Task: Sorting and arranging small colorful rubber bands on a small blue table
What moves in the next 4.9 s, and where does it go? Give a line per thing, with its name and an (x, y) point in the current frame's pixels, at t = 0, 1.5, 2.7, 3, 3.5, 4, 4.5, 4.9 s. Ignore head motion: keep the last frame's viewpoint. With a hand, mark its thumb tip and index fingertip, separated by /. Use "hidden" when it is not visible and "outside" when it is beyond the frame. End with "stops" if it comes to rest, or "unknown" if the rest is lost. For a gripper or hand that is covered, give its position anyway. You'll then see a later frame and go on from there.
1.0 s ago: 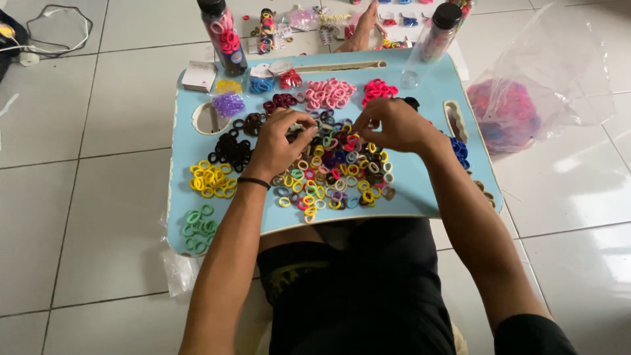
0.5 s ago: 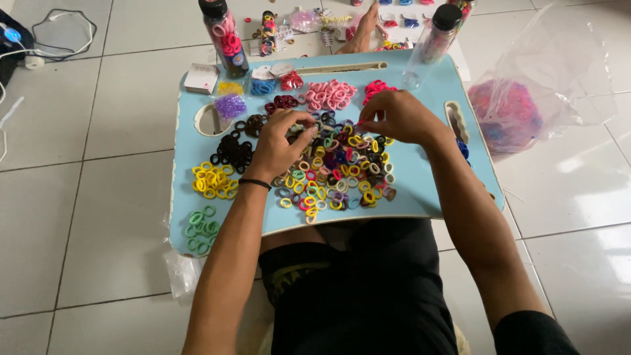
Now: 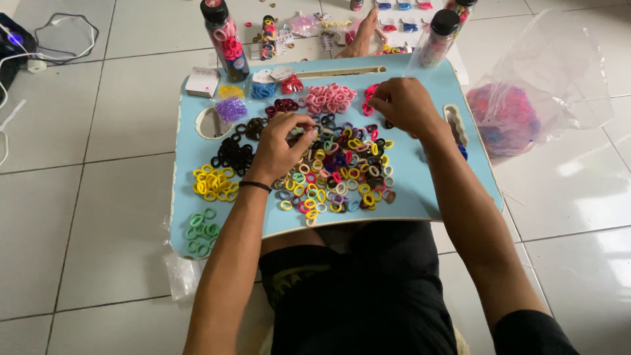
hot pink rubber band: hidden (343, 146) (350, 127) (384, 91) hidden hidden hidden hidden
left hand: (314, 131)/(313, 125) (312, 130)/(312, 124) (312, 131)/(313, 125) (312, 131)/(312, 127) (313, 131)/(313, 125) (313, 126)/(314, 123) (356, 191)/(356, 171) (356, 182)/(349, 147)
right hand: (371, 106)/(373, 105) (345, 151)/(345, 144) (355, 132)/(355, 125) (375, 92)/(379, 87) (385, 109)/(387, 107) (362, 121)/(366, 120) (363, 123)/(364, 125) (351, 140)/(357, 129)

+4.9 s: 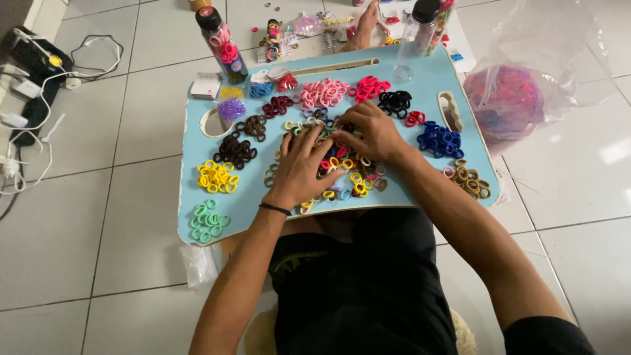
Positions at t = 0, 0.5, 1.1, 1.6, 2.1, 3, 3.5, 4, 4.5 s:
hot pink rubber band: hidden hidden hidden hidden hidden (311, 149) (350, 102) hidden hidden
left hand: (341, 172)/(333, 139) (300, 140)/(307, 125) (286, 134)/(298, 121) (302, 166)/(303, 159) (295, 160)/(296, 151) (310, 146)/(311, 145) (340, 105)/(342, 99) (299, 124)/(316, 114) (300, 123)/(315, 115)
right hand: (334, 131)/(340, 122) (337, 124)/(340, 121) (340, 121)/(344, 119) (340, 122)/(346, 119) (343, 119)/(347, 119) (345, 119)/(348, 115) (356, 105)/(359, 99) (374, 83)/(381, 82) (362, 96)/(364, 93)

